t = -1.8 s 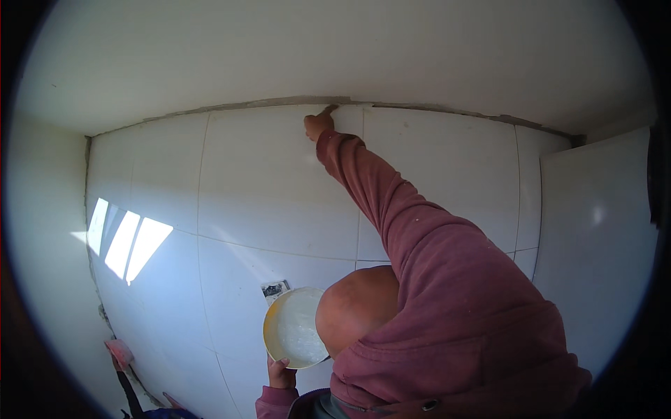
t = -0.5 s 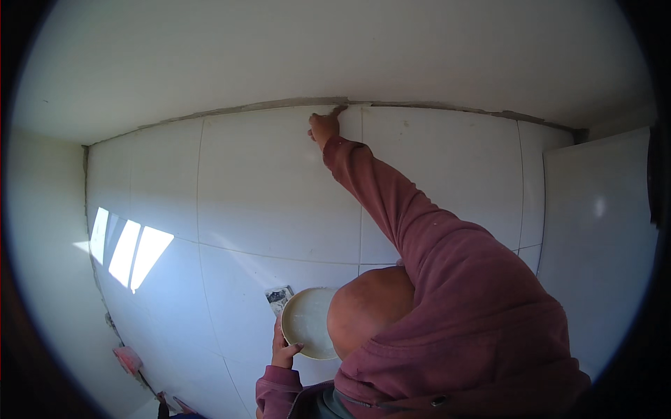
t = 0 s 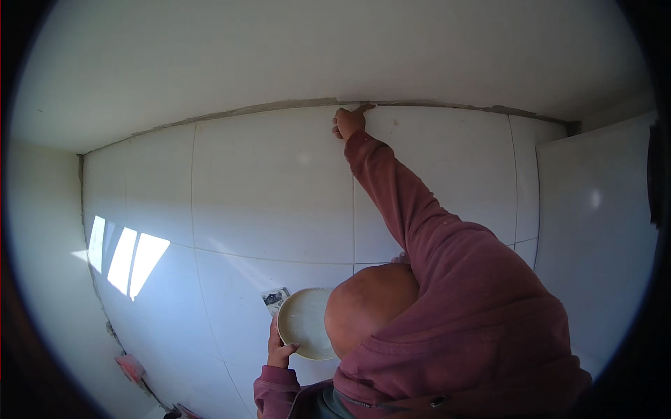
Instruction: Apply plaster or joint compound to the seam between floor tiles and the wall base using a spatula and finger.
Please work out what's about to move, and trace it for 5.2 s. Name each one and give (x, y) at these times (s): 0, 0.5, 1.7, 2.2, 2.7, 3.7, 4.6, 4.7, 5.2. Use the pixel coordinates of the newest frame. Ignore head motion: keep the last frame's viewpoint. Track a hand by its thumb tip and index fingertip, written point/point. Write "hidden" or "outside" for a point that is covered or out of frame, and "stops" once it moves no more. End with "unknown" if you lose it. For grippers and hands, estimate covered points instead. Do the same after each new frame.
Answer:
yellow plastic tub of plaster: (312, 324) (316, 322) (315, 323) (316, 317) (304, 263) stops
left hand: (297, 346)/(279, 311) (301, 344)/(281, 308) (302, 344)/(281, 307) (299, 344)/(284, 314) (298, 290)/(263, 265) (296, 288)/(264, 267) (293, 290)/(262, 265) stops
right hand: (340, 114)/(365, 109) (353, 122)/(376, 109) (296, 133)/(315, 113) (274, 150)/(275, 135) (370, 237)/(342, 232) (379, 172)/(373, 160) (371, 108)/(394, 102) (347, 114)/(372, 104) (353, 121)/(377, 108)

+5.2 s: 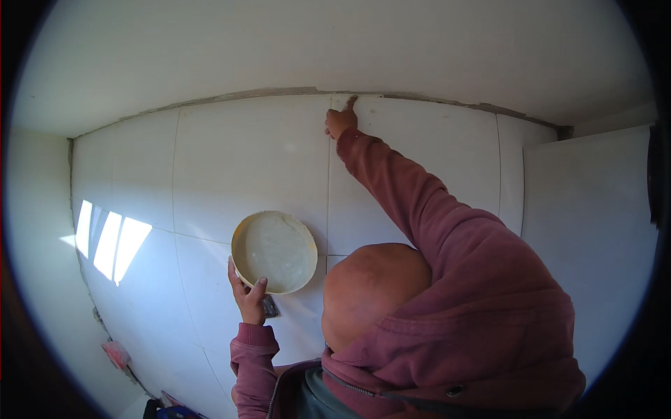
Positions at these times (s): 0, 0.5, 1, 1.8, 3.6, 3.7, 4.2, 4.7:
right hand: (329, 113)/(355, 100) (369, 105)/(382, 104) (372, 113)/(395, 101) (342, 107)/(369, 99) (379, 114)/(404, 108) (397, 109)/(417, 106) (368, 104)/(397, 102) (369, 109)/(373, 106)

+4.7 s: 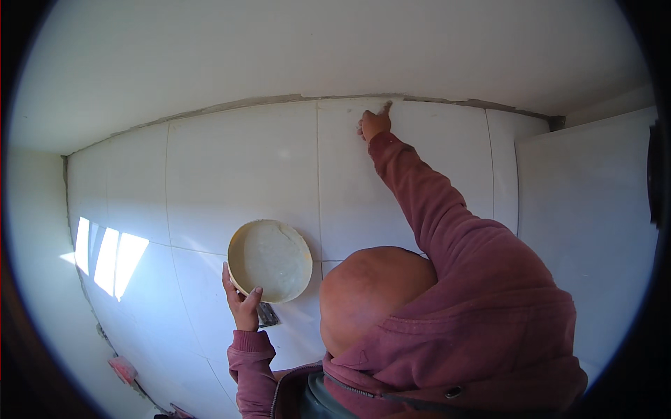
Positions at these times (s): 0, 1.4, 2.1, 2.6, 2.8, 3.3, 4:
right hand: (355, 114)/(360, 109) (309, 115)/(341, 104) (284, 128)/(311, 107) (289, 115)/(312, 107) (285, 141)/(297, 115) (276, 133)/(287, 116) (299, 129)/(317, 108)

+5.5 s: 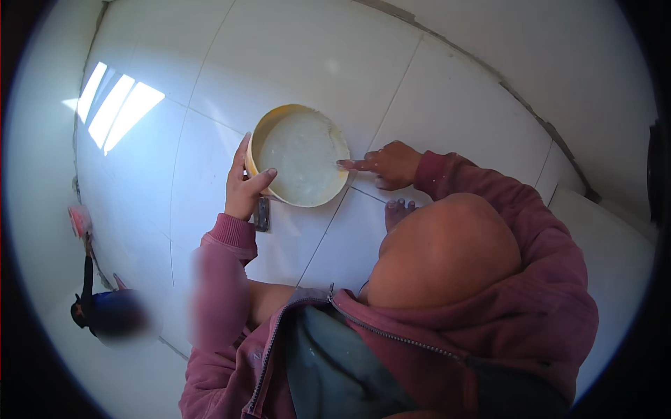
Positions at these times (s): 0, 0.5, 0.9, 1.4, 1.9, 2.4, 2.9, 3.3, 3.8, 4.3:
yellow plastic tub of plaster: (298, 155) (301, 157) (293, 159) (297, 158) (301, 158) (299, 159) (299, 161) (297, 148) (300, 155) (310, 147)
right hand: (376, 182)/(337, 165) (376, 168)/(351, 151) (440, 116)/(448, 104) (465, 92)/(488, 86) (473, 88)/(493, 88) (451, 74)/(474, 74) (374, 117)/(367, 79) (399, 160)/(369, 153) (364, 169)/(339, 150) (384, 175)/(365, 172)

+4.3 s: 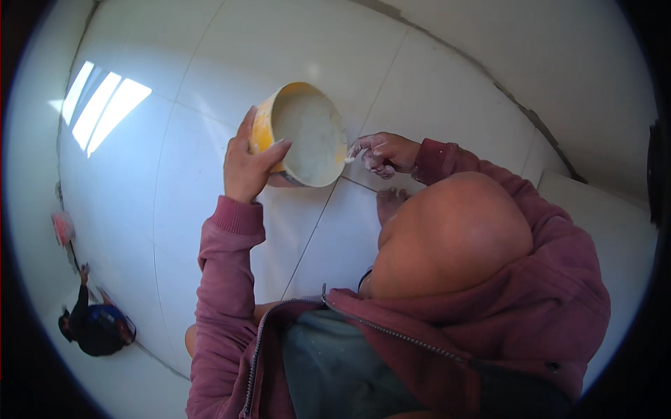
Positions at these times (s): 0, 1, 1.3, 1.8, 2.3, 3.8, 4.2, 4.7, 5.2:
left hand: (281, 145)/(256, 114) (266, 142)/(251, 109) (268, 142)/(253, 108) (267, 139)/(253, 106) (267, 137)/(254, 104) (273, 142)/(257, 108) (282, 149)/(252, 116) (267, 141)/(251, 110) (264, 135)/(253, 103)
right hand: (372, 163)/(353, 162) (469, 88)/(475, 84) (474, 94)/(481, 94) (468, 90)/(477, 85) (482, 93)/(484, 87) (378, 93)/(371, 70) (350, 174)/(321, 157) (412, 125)/(405, 112) (492, 105)/(494, 101)

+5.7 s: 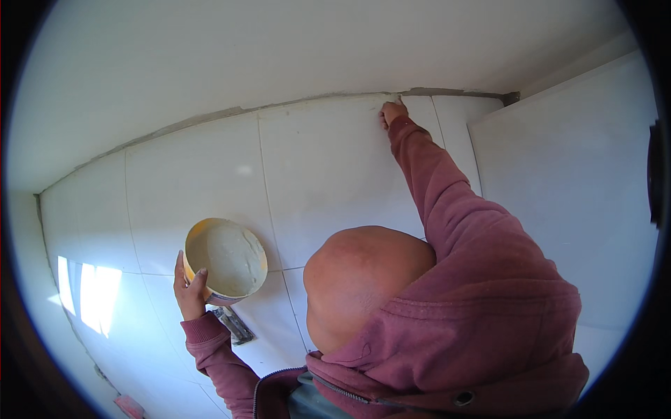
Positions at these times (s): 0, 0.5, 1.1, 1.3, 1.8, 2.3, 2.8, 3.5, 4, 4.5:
right hand: (381, 106)/(388, 96) (380, 107)/(381, 101) (382, 107)/(383, 97) (388, 108)/(391, 101) (366, 107)/(374, 95) (378, 110)/(387, 99) (365, 106)/(383, 96) (328, 116)/(334, 104) (369, 101)/(370, 104) (370, 108)/(376, 105)

